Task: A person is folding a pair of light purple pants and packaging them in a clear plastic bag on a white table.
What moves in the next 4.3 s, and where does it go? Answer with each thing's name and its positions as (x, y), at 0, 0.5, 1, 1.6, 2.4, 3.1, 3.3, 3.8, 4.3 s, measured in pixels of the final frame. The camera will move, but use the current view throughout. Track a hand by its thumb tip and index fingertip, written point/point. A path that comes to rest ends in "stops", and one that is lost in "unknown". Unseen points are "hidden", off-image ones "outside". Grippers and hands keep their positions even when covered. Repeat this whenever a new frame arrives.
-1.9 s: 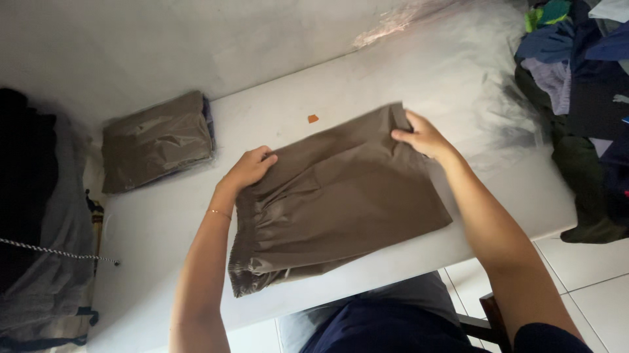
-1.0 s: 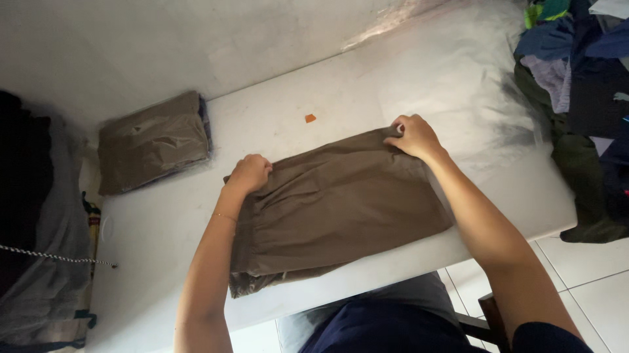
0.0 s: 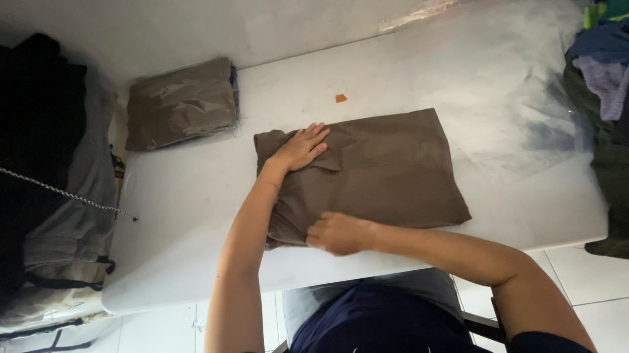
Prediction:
brownish-purple shorts: (362, 178) (350, 181) (353, 179) (342, 177) (350, 184) (348, 181) (344, 176) (345, 180) (347, 181)
left hand: (329, 143)/(330, 132) (294, 159)/(286, 140) (301, 237)/(299, 221) (295, 248)/(299, 237) (406, 123)/(390, 111) (382, 111)/(379, 100) (381, 151)/(378, 134) (332, 252)/(338, 220) (355, 246)/(358, 228)
right hand: (321, 245)/(314, 241) (343, 174)/(342, 152) (383, 138)/(380, 124) (444, 229)/(440, 207) (459, 212)/(459, 207) (457, 206)/(465, 192) (439, 207)/(439, 187) (374, 179)/(374, 164) (382, 145)/(379, 136)

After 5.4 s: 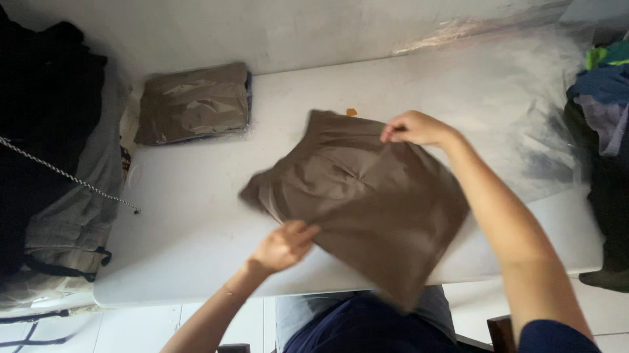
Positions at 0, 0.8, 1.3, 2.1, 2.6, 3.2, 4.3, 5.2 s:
brownish-purple shorts: (359, 201) (348, 212) (348, 206) (355, 188) stops
left hand: (310, 242)/(306, 246) (285, 207)/(279, 180) (275, 186)/(276, 181) (288, 160)/(279, 150) (328, 163)/(317, 147) (303, 161)/(290, 148) (323, 172)/(312, 156) (332, 204)/(351, 188)
right hand: (389, 141)/(384, 142) (406, 203)/(399, 183) (413, 178)/(415, 171) (400, 141)/(412, 145) (362, 179)/(363, 153) (391, 153)/(403, 139) (369, 171)/(379, 150) (389, 223)/(394, 227)

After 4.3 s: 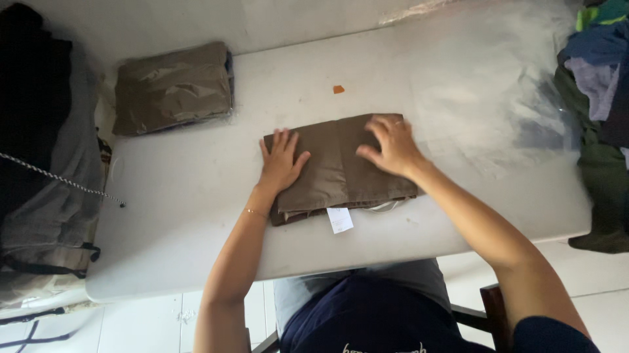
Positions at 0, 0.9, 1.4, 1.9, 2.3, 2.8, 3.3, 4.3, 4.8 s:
brownish-purple shorts: (340, 167) (340, 165) (341, 166) (341, 165) (341, 164) (339, 167) (343, 168) (353, 202) (350, 200)
left hand: (310, 152)/(297, 136) (319, 183)/(338, 166) (321, 183)/(336, 169) (326, 197)/(350, 172) (329, 217)/(349, 192) (286, 226)/(302, 201) (274, 204)/(286, 183) (348, 164)/(342, 152) (340, 174)/(338, 163)
right hand: (356, 148)/(365, 126) (378, 199)/(383, 203) (372, 200)/(362, 193) (361, 208)/(364, 201) (361, 196)/(351, 166) (405, 197)/(385, 178) (415, 174)/(405, 162) (375, 151)/(377, 146) (373, 124)/(372, 122)

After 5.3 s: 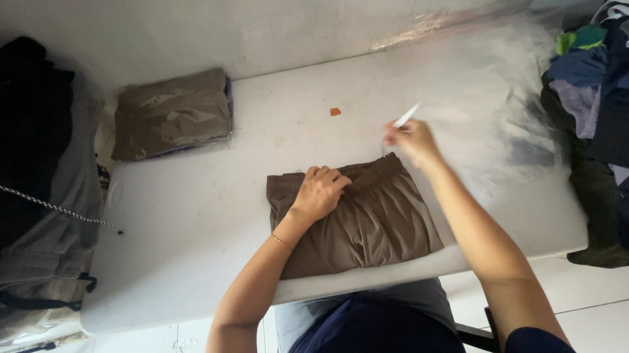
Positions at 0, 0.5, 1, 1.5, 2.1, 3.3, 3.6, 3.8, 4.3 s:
brownish-purple shorts: (352, 216) (355, 221) (357, 220) (352, 219) (353, 218) (350, 199) stops
clear plastic bag: hidden hidden hidden hidden hidden hidden hidden (469, 105) (410, 104)
left hand: (342, 192)/(344, 185) (351, 191)/(348, 184) (350, 189)/(348, 182) (341, 179)/(334, 172) (330, 175)/(308, 177) (458, 119)/(449, 96) (463, 128)/(451, 113) (459, 126)/(454, 116) (408, 124)/(407, 125)
right hand: (387, 128)/(387, 129) (348, 173)/(348, 180) (350, 181)/(354, 171) (363, 173)/(372, 168) (366, 183)/(387, 167) (482, 110)/(503, 92) (470, 116)/(486, 104) (470, 119)/(479, 112) (433, 127)/(436, 131)

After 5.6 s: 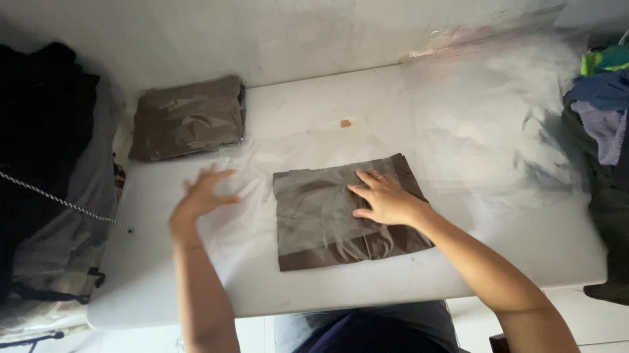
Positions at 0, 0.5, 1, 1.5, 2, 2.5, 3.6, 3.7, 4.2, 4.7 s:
brownish-purple shorts: (349, 213) (349, 213) (360, 213) (359, 209) (365, 206) (394, 190) (410, 173) (409, 175) (410, 158) (428, 170)
clear plastic bag: (310, 196) (290, 207) (269, 207) (275, 218) (259, 213) (249, 205) (245, 209) (245, 209) (248, 211) (291, 213)
left hand: (242, 200)/(235, 172) (336, 227)/(326, 184) (288, 223)/(289, 181) (330, 283)/(329, 268) (340, 266)/(349, 244) (343, 213)/(322, 190) (426, 224)/(403, 191) (432, 229)/(422, 189) (329, 195)/(315, 175) (376, 214)/(368, 196)
right hand: (355, 214)/(352, 189) (341, 212)/(333, 194) (383, 196)/(412, 179) (384, 195)/(417, 167) (384, 182)/(391, 164) (437, 157)/(452, 135) (374, 170)/(408, 178) (386, 168)/(409, 176) (421, 145)/(414, 140) (450, 167)/(434, 165)

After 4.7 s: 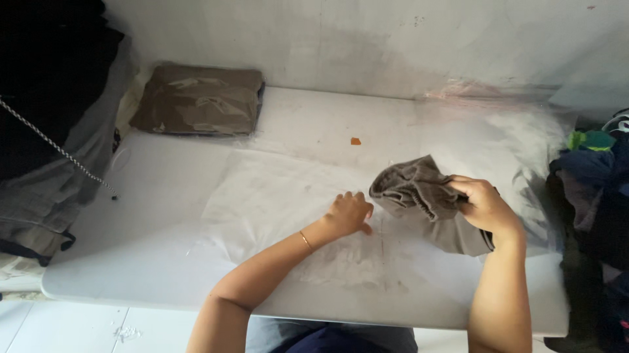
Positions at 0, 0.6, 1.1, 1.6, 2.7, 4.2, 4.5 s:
brownish-purple shorts: (432, 202) (411, 218) (383, 213) (380, 219) (362, 226) (362, 236) (354, 225)
clear plastic bag: (295, 216) (298, 208) (285, 216) (293, 218) (306, 212) (330, 210) (328, 203)
left hand: (369, 234)/(365, 216) (360, 190)/(360, 187) (378, 214)/(372, 208) (365, 263)/(370, 270) (388, 308)/(386, 313) outside/(404, 347) (394, 340)/(398, 291)
right hand: (454, 204)/(441, 199) (432, 207)/(402, 198) (378, 203)/(362, 194) (384, 204)/(364, 203) (371, 195)/(354, 193) (361, 267)/(346, 238) (371, 288)/(340, 244)

